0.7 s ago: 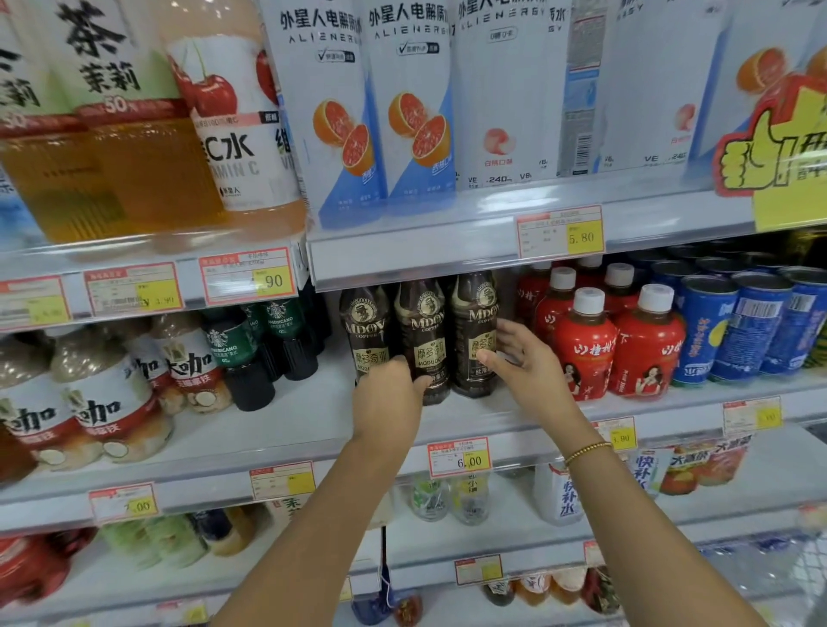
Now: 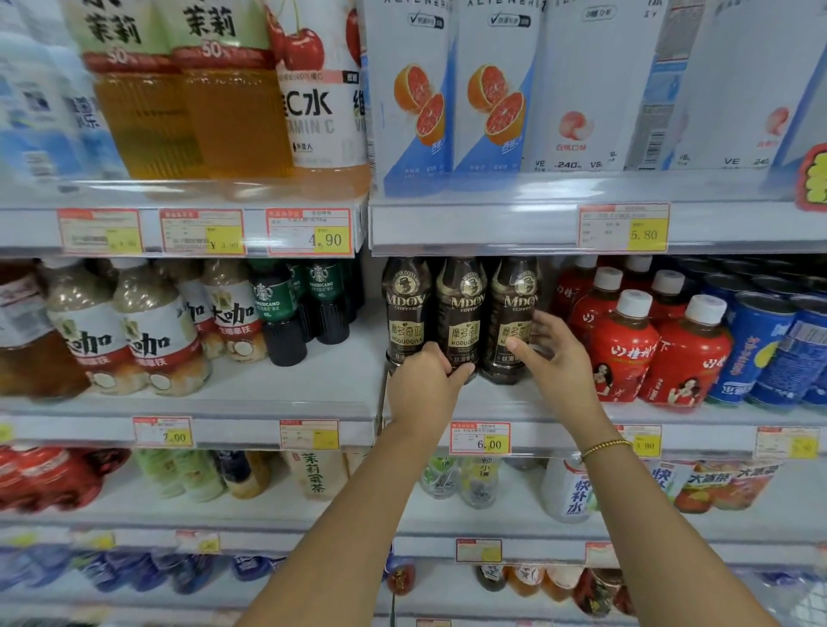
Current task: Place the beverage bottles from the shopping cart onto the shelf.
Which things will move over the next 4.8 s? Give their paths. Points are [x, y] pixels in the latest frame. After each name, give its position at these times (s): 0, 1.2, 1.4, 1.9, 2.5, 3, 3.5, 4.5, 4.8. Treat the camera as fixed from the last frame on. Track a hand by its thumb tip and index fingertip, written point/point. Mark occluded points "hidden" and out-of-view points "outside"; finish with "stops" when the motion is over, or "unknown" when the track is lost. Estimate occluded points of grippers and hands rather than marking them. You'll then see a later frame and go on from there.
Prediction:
dark coffee bottle with brown cap: hidden outside outside outside [301, 622] [323, 373] [355, 340] [364, 310] [370, 318]
left hand: [468, 359]/[442, 367] outside outside outside [223, 618]/[285, 559] [350, 463]/[314, 401] [349, 379]/[336, 333] [376, 343]/[353, 319] [322, 372]/[319, 394]
right hand: [506, 340]/[524, 310] outside outside outside outside [305, 490]/[326, 413] [397, 372]/[398, 365] [420, 389]/[430, 401] [411, 385]/[419, 393]

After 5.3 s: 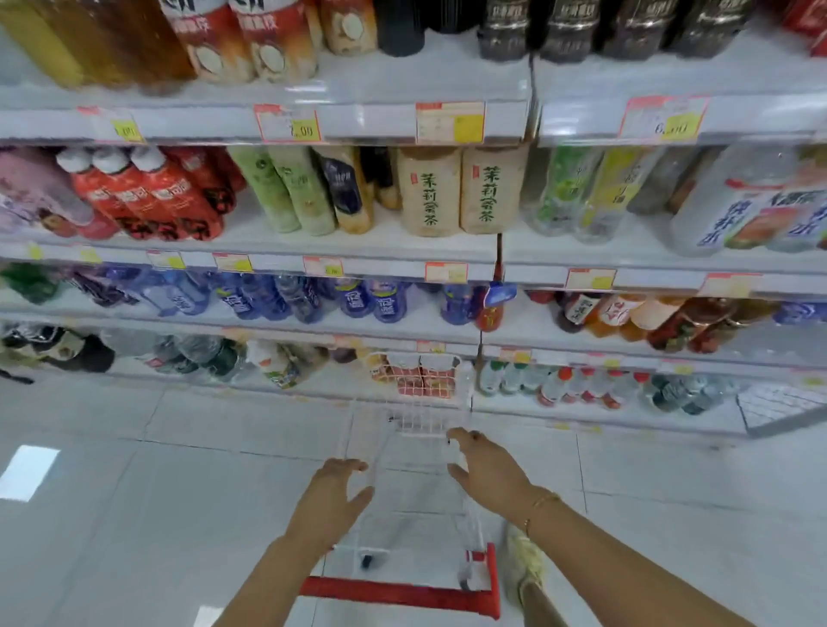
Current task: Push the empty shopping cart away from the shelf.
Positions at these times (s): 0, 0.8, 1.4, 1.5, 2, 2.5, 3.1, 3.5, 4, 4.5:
white wire shopping cart with red handle: [411, 485] [466, 566] outside outside outside outside hidden hidden hidden hidden
left hand: [371, 486]/[366, 463] outside outside outside outside outside unknown
right hand: [449, 462]/[448, 428] outside outside outside outside outside outside unknown

